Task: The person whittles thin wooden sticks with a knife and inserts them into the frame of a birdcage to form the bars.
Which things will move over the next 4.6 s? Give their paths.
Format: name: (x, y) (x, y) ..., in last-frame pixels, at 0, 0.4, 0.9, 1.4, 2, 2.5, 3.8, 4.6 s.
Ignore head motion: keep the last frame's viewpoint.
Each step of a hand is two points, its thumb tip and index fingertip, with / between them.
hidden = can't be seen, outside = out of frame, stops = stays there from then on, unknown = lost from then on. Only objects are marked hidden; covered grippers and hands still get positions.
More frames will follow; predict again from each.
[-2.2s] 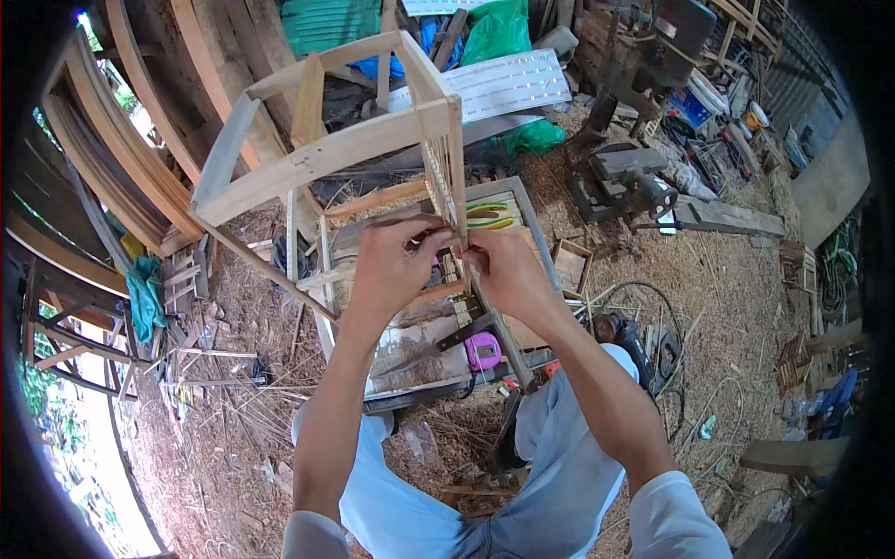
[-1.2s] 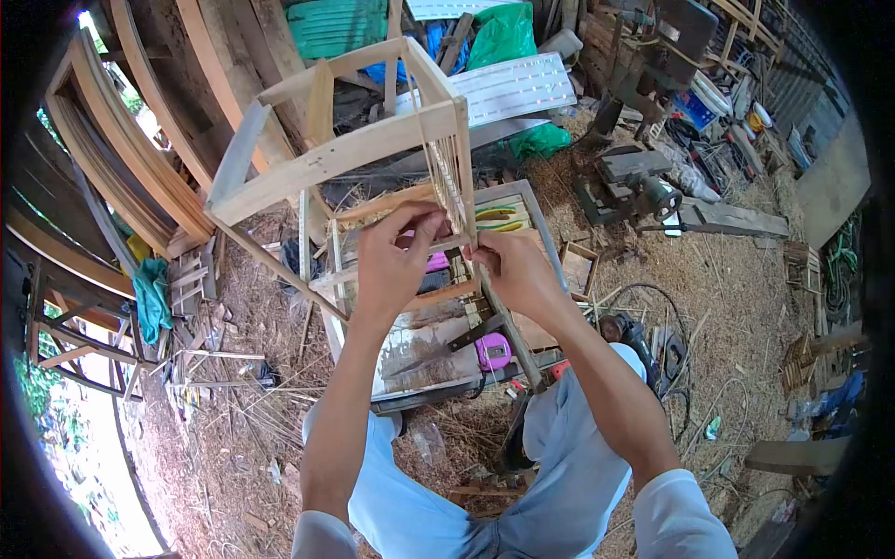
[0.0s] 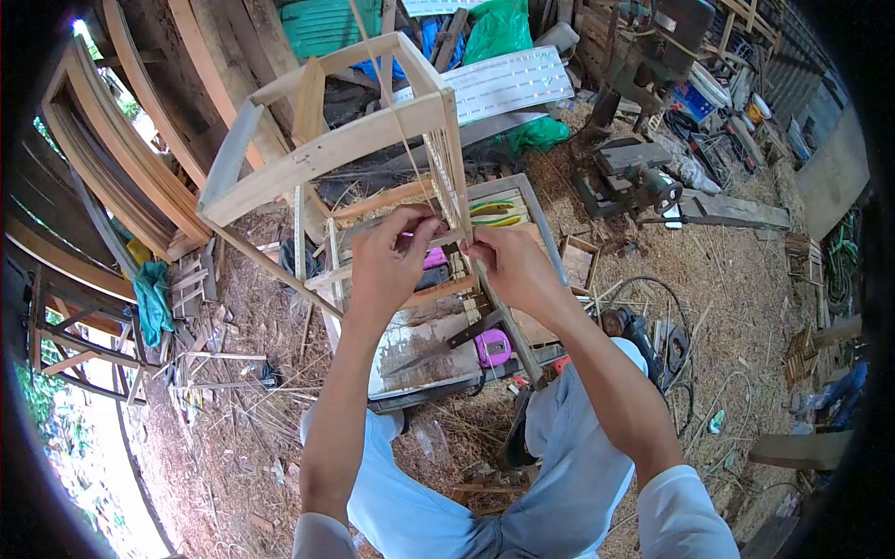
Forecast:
thin wooden stick: (394, 119) (439, 118) (433, 121) (416, 134) (417, 155) (433, 180) (413, 185) (407, 174)
left hand: (433, 221)/(430, 214) (440, 229)/(434, 223) (439, 234)/(433, 225) (441, 247)/(440, 235) (445, 256)/(444, 247) (446, 262)/(446, 256) (430, 267)/(428, 251) (410, 239)/(413, 230)
right hand: (485, 247)/(477, 243) (480, 248)/(478, 245) (474, 243)/(473, 243) (481, 248)/(478, 245) (481, 248)/(479, 247) (490, 231)/(487, 225) (463, 218)/(453, 200) (430, 206)/(426, 200)

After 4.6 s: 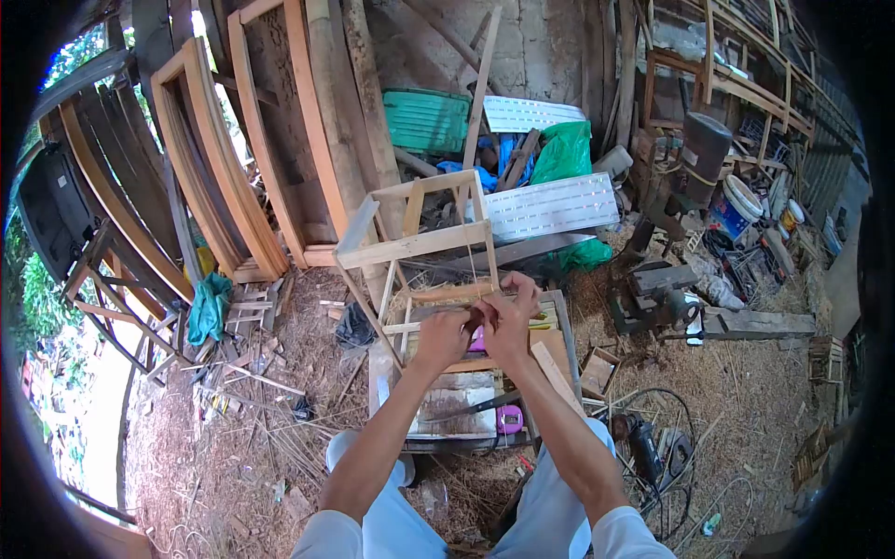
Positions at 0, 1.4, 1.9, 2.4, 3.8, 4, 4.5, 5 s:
thin wooden stick: (474, 279) (459, 379) (417, 358) (482, 367) (540, 444) (538, 423) (512, 452) (535, 412)
dark-handled knife: (474, 408) (474, 408) (468, 402) (453, 449) (509, 474) (503, 469) (644, 386) (498, 466)
left hand: (466, 324)/(469, 319) (428, 455)/(436, 450) (416, 455)/(418, 445) (428, 469)/(430, 461) (437, 502)/(445, 505) (434, 495)/(441, 499) (399, 503)/(404, 508) (453, 486)/(464, 488)
right hand: (485, 304)/(484, 300) (452, 399)/(448, 397) (486, 412)/(478, 398) (452, 462)/(437, 443) (489, 471)/(478, 475) (485, 465)/(473, 472) (640, 364)/(623, 368) (488, 465)/(464, 457)

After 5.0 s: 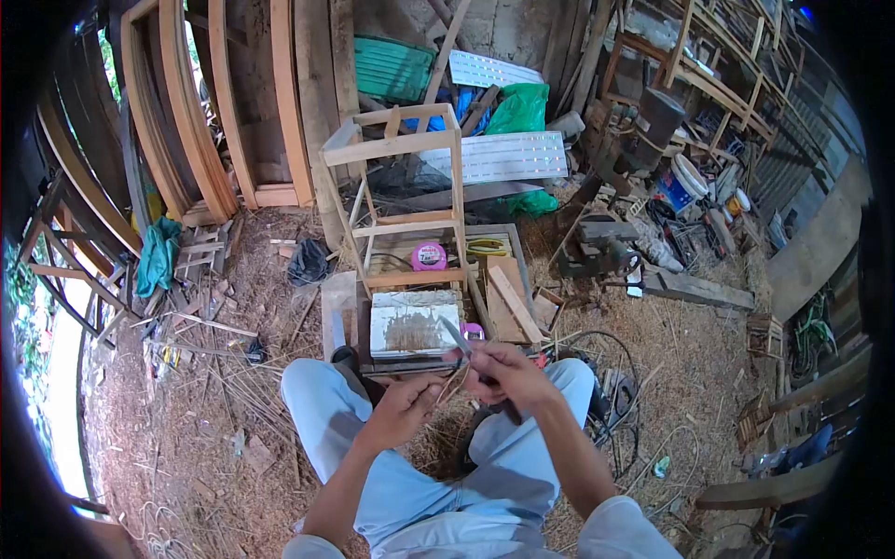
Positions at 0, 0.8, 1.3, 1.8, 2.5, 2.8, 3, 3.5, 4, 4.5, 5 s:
thin wooden stick: (513, 305) (483, 292) (503, 329) (506, 329) (500, 334) (538, 313) (500, 322) (524, 283) (534, 301) (516, 329) (546, 316)
dark-handled knife: (478, 365) (589, 313) (551, 327) (525, 345) (548, 326) (489, 359) (546, 324) (491, 340) (500, 352) (562, 321) (496, 357)
left hand: (439, 385)/(448, 389) (401, 377)/(402, 372) (400, 396)/(404, 395) (405, 390)/(409, 383) (399, 388)/(404, 380) (414, 372)/(423, 365) (385, 382)/(389, 375) (439, 362)/(443, 352) (431, 372)/(439, 364) (400, 392)/(410, 390) (427, 356)/(433, 351)
right hand: (475, 355)/(449, 351) (584, 303)/(560, 290) (540, 307)/(517, 315) (514, 326)/(492, 331) (542, 305)/(518, 302) (482, 341)/(456, 341) (535, 305)/(516, 312) (489, 323)/(463, 326) (489, 336)/(470, 345) (555, 297)/(540, 309) (493, 335)/(470, 332)

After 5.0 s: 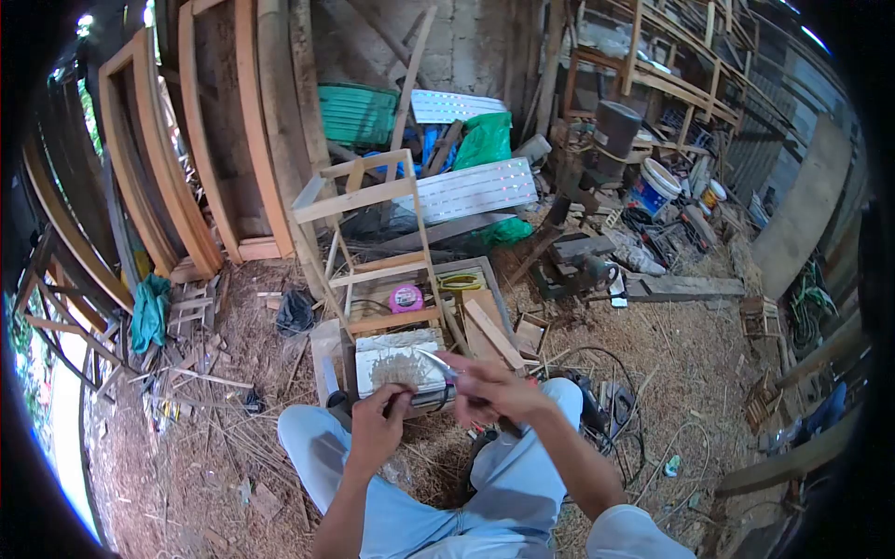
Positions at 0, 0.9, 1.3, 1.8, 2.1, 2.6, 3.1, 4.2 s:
thin wooden stick: (515, 344) (512, 338) (523, 335) (514, 320) (511, 348) (500, 374) (523, 355) (516, 345)
dark-handled knife: (470, 387) (474, 387) (469, 387) (465, 393) (520, 343) (544, 328) (483, 369) (518, 353)
left hand: (406, 393)/(411, 388) (409, 408)/(414, 405) (416, 408)/(423, 407) (423, 412)/(432, 415) (404, 418)/(409, 411) (373, 421)/(382, 411) (412, 401)/(419, 385) (399, 410)/(408, 398)
right hand: (463, 367)/(442, 367) (466, 368)/(445, 353) (463, 376)/(441, 385) (467, 382)/(448, 394) (511, 318)/(488, 329) (535, 305)/(517, 317) (482, 349)/(462, 350) (509, 330)/(496, 347)

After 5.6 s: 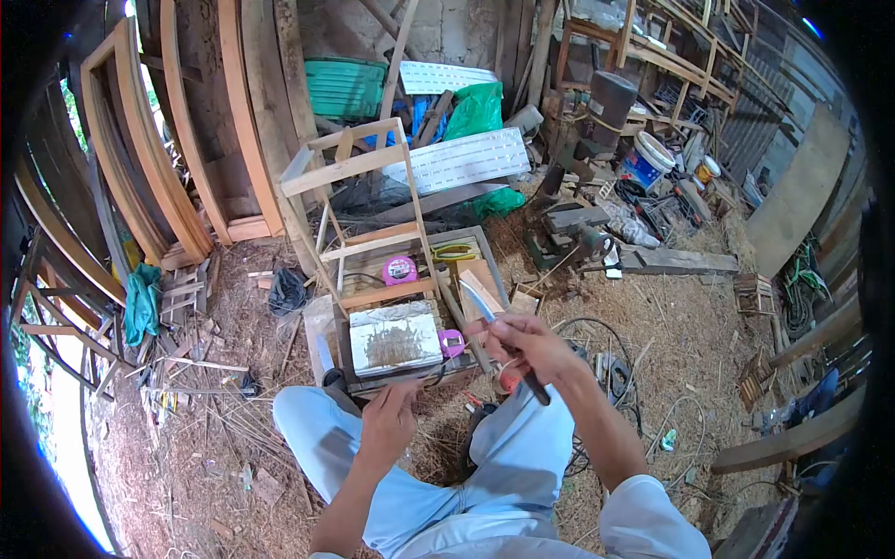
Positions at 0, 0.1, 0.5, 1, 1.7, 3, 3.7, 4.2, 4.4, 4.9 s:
thin wooden stick: (513, 305) (517, 302) (472, 338) (495, 309) (501, 322) (501, 313) (490, 326) (502, 315) (503, 313) (481, 347)
dark-handled knife: (505, 341) (489, 355) (581, 286) (467, 367) (473, 376) (500, 363) (506, 334) (502, 337) (505, 334) (555, 294)
left hand: (405, 394)/(415, 378) (407, 392)/(416, 376) (372, 386)/(377, 382) (421, 393)/(427, 391) (438, 398)/(446, 399) (432, 393)/(442, 398) (426, 400)/(437, 404) (418, 385)/(424, 392) (418, 392)/(424, 401) (395, 408)/(399, 419)
right hand: (488, 326)/(470, 336) (484, 335)/(465, 337) (582, 253)/(565, 259) (453, 355)/(445, 359) (458, 372)/(458, 372) (479, 333)/(463, 337) (488, 314)/(490, 325) (483, 318)/(478, 330) (486, 315)/(484, 325) (542, 273)/(542, 287)

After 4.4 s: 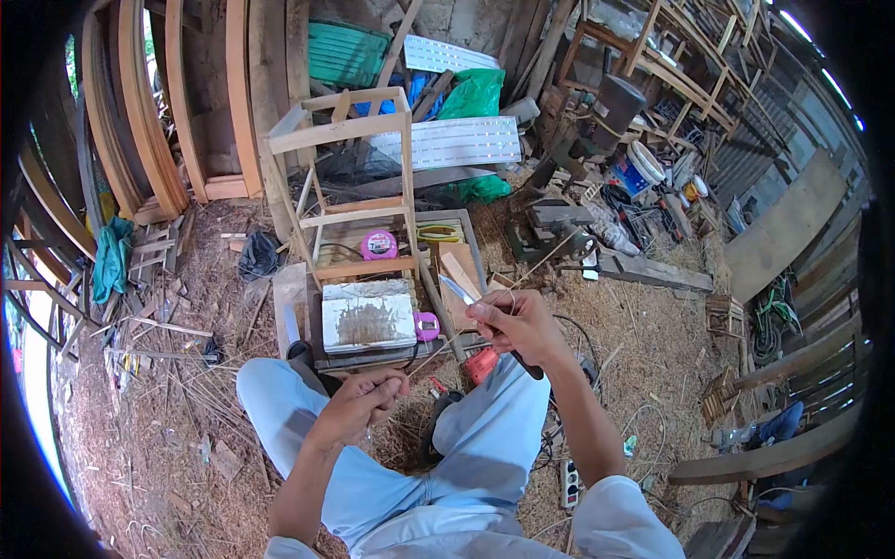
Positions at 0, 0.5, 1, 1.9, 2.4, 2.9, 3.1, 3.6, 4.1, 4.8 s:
thin wooden stick: (492, 302) (464, 335) (463, 288) (439, 344) (402, 280) (369, 259) (380, 266) (455, 277) (466, 270) (457, 275)
dark-handled knife: (492, 324) (546, 289) (501, 276) (481, 280) (453, 280) (433, 275) (396, 302) (438, 289) (434, 291) (482, 281)
left hand: (396, 378)/(400, 388) (368, 392)/(371, 404) (393, 371)/(396, 380) (433, 348)/(437, 333) (357, 284)/(354, 283) (334, 258)/(331, 254) (339, 262)/(341, 258) (419, 295)/(408, 283) (400, 310)/(403, 307) (377, 320)/(383, 314)
right hand: (475, 302)/(471, 313) (536, 265)/(533, 280) (492, 243)/(477, 238) (447, 268)/(457, 275) (439, 261)/(437, 236) (426, 266)/(420, 249) (389, 277)/(378, 273) (434, 268)/(423, 280) (429, 279)/(420, 291) (477, 261)/(467, 270)

